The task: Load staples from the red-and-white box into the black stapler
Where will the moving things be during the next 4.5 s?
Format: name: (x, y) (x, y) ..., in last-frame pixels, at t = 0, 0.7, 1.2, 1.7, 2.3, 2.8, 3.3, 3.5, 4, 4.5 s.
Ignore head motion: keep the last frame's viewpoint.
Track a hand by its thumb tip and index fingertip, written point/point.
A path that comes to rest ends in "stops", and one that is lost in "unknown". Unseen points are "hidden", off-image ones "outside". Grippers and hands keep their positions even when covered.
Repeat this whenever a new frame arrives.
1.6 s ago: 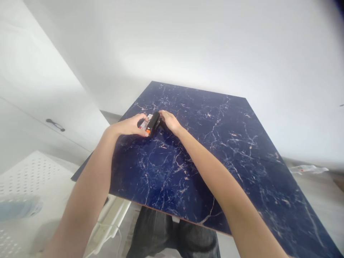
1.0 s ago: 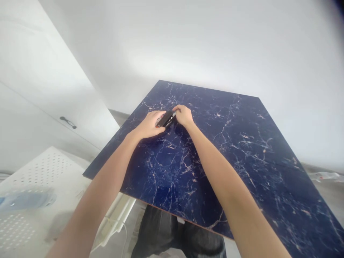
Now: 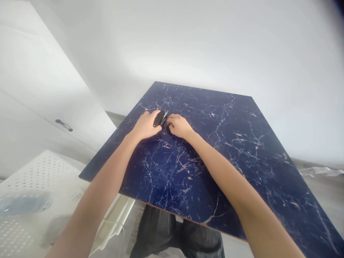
red-and-white staple box: hidden (149, 126) (147, 127) (166, 127) (166, 125) (165, 126) stops
left hand: (159, 127)/(162, 111) (150, 115)/(152, 111) (149, 125)/(145, 120) (154, 114)/(155, 113) (150, 119)/(157, 115) (157, 123)/(161, 112) (156, 119)/(158, 110) (169, 123)/(171, 109) (204, 171)/(207, 146) (203, 160)/(206, 149)
right hand: (172, 123)/(168, 124) (162, 115)/(164, 112) unknown

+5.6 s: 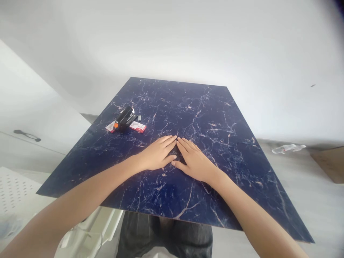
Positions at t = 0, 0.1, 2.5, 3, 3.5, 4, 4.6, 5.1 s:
black stapler with orange button: (125, 119) (125, 119) (143, 126) (157, 146) (157, 146) (159, 146) (158, 145) (162, 147)
red-and-white staple box: (138, 127) (138, 127) (146, 141) (160, 164) stops
red-and-white staple box: (111, 127) (111, 127) (111, 127) (131, 131) (153, 139) hidden hidden hidden
small white box with stapler picture: hidden hidden (150, 119) (168, 138) stops
silver strip of staples: (139, 118) (139, 118) (157, 127) (175, 135) hidden hidden (191, 150) (185, 148)
left hand: (176, 157)/(179, 143) (176, 157)/(179, 143) (142, 131)/(150, 119) (135, 120)/(139, 117) (154, 135)/(156, 135) (153, 151)/(160, 143) (153, 148)/(158, 142) (157, 150)/(162, 144)
right hand: (172, 163)/(173, 142) (172, 163)/(173, 141) (175, 160)/(172, 146) (182, 147)/(177, 141) (179, 146)/(175, 142) (179, 151)/(177, 150) (194, 152)/(194, 154) (190, 150)/(188, 151)

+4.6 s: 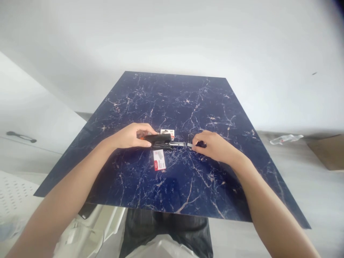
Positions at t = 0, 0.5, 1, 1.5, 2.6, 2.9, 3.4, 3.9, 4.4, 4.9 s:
black stapler with orange button: (156, 140) (160, 143) (160, 143) (160, 143) (160, 142) (160, 142) (158, 142) (158, 142) (167, 141) (182, 143)
silver strip of staples: (190, 145) (184, 143) (178, 145) (178, 146) (179, 145) (179, 146) hidden hidden hidden hidden
left hand: (151, 144)/(156, 137) (155, 146)/(160, 139) (155, 146)/(161, 139) (154, 147)/(161, 139) (155, 146)/(161, 139) (155, 146)/(161, 139) (147, 148)/(149, 145) (148, 149)/(146, 145) (158, 148)/(155, 144) (167, 173)/(179, 153)
right hand: (193, 146)/(193, 148) (189, 144)/(187, 146) (185, 147)/(182, 148) (186, 147)/(181, 148) (185, 147)/(180, 150) (186, 147)/(182, 150) (182, 157)/(189, 159) (171, 167)/(176, 165) (179, 150)/(186, 157) (185, 139)/(188, 142)

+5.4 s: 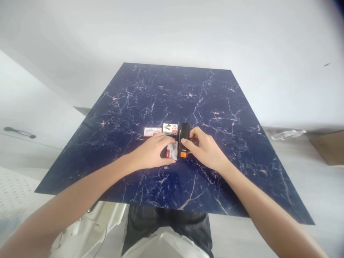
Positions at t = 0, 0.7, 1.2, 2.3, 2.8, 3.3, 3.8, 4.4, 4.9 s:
red-and-white staple box: (153, 131) (153, 131) (154, 139) (173, 151) (173, 149) stops
left hand: (173, 160)/(176, 145) (174, 159)/(176, 146) (152, 149)/(157, 137) (172, 162)/(177, 146) (173, 161)/(178, 142) (161, 133)/(169, 128) (166, 135)/(171, 130) (164, 161)/(175, 133) (170, 160)/(177, 133)
right hand: (184, 140)/(191, 141) (184, 141)/(192, 142) (184, 141)/(192, 143) (184, 141)/(193, 143) (184, 141)/(193, 143) (183, 141)/(193, 143) (183, 141)/(193, 142) (184, 141)/(193, 143) (183, 152)/(186, 132)

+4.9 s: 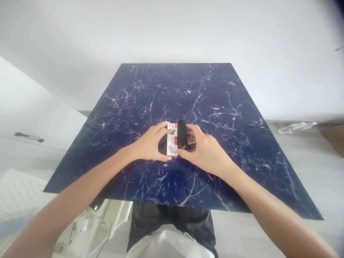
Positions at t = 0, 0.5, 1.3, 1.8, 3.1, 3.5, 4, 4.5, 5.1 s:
black stapler with orange button: (182, 135) (226, 113) (249, 101) (245, 110) stops
red-and-white staple box: (173, 145) (215, 123) (230, 115) (232, 118) (232, 118) (232, 118) (232, 118) (232, 118) (229, 118)
small white box with stapler picture: (173, 128) (214, 111) (229, 104) (226, 105) stops
left hand: (169, 158)/(175, 131) (212, 134)/(216, 111) (221, 128)/(228, 114) (174, 152)/(180, 128) unknown
right hand: (181, 150)/(184, 129) (222, 123)/(226, 109) (224, 116)/(228, 97) (173, 159)/(176, 125) (175, 159)/(175, 130) (175, 159)/(175, 130) (178, 156)/(176, 131) (237, 111)/(256, 99) (234, 112)/(240, 116)

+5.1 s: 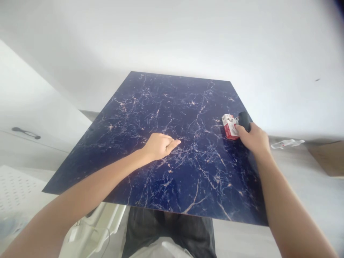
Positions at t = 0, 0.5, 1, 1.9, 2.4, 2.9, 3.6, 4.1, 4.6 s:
black stapler with orange button: (245, 122) (180, 117) (134, 117) (139, 114) (136, 114) (136, 114) (134, 113) (133, 116) (136, 111)
red-and-white staple box: (232, 130) (171, 125) hidden hidden hidden hidden hidden (118, 105) (138, 129)
small white box with stapler picture: (228, 120) (171, 113) (128, 109) (131, 107) (131, 107) (131, 107) (131, 107) (131, 107) hidden
left hand: (179, 141)/(165, 151) (179, 147)/(169, 152) (129, 106)/(131, 101) (137, 122)/(136, 120) (134, 120)/(134, 116) (135, 120)/(133, 116) (130, 114)/(131, 109) (122, 111)/(122, 104) (137, 115)/(134, 117)
right hand: (236, 125)/(240, 129) (176, 118)/(181, 121) (143, 112)/(142, 116) (158, 109)/(151, 109) (157, 110)/(152, 109) (159, 109)/(156, 110) (152, 112)/(149, 109) (147, 123)/(148, 126) (155, 122)/(149, 119)

